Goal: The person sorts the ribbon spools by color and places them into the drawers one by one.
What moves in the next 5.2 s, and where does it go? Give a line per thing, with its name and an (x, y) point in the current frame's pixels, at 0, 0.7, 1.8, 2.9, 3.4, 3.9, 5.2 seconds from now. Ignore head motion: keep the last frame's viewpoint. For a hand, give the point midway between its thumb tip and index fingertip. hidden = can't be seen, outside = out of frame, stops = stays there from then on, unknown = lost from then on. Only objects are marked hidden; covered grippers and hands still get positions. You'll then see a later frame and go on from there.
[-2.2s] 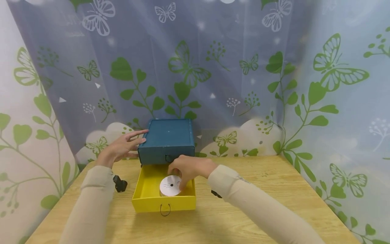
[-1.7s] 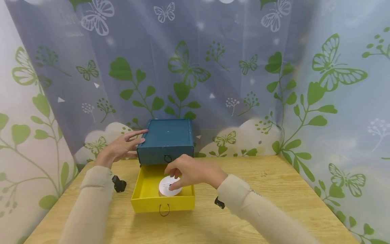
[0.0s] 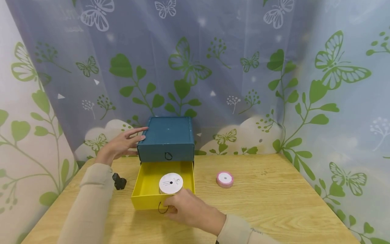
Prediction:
yellow drawer with black loop handle: (163, 190) (164, 187) (165, 176) (166, 170) stops
right hand: (169, 210) (166, 203) (167, 184) (169, 173) (170, 176) (172, 182) (170, 185)

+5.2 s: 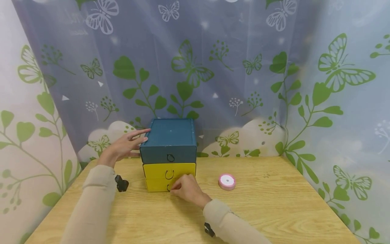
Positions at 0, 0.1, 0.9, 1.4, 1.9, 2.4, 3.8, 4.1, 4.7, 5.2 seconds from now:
yellow drawer with black loop handle: (169, 185) (169, 186) (169, 190) (169, 192) (169, 194) (168, 198) (168, 201) stops
right hand: (172, 187) (172, 188) (171, 195) (170, 200) (169, 206) (169, 213) (170, 220) (178, 209) (214, 176) (223, 178)

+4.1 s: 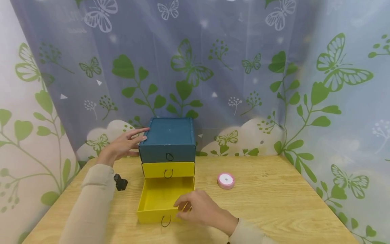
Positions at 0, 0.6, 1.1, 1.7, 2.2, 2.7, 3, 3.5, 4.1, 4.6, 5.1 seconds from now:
pink ribbon spool: (226, 180) (226, 180) (226, 180) (226, 180) (226, 180) (221, 180) (217, 180) (212, 181) (205, 184) (198, 187) (188, 187)
right hand: (177, 207) (213, 175) (222, 177) (222, 178) (222, 179) (218, 179) (214, 180) (209, 181) (202, 184) (196, 186) (187, 187)

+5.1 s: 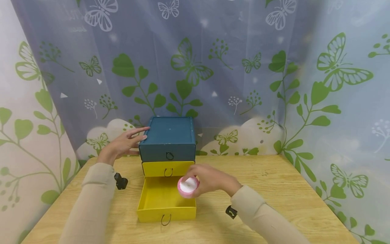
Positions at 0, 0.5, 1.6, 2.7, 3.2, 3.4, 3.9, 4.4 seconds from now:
pink ribbon spool: (188, 186) (181, 184) (176, 194) (180, 200) stops
right hand: (187, 187) (181, 184) (175, 192) (178, 194) (176, 191) (175, 193) (174, 205) (174, 213)

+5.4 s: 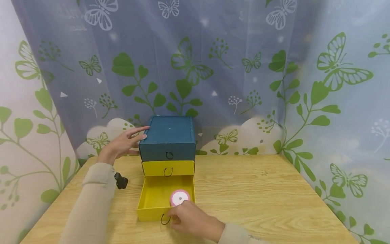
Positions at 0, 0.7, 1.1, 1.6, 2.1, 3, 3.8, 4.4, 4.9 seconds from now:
yellow drawer with black loop handle: (166, 199) (167, 198) (167, 197) (168, 195) (167, 192) (168, 189) (169, 184) stops
right hand: (173, 217) (170, 214) (169, 212) (169, 207) (168, 201) (169, 192) (170, 185) stops

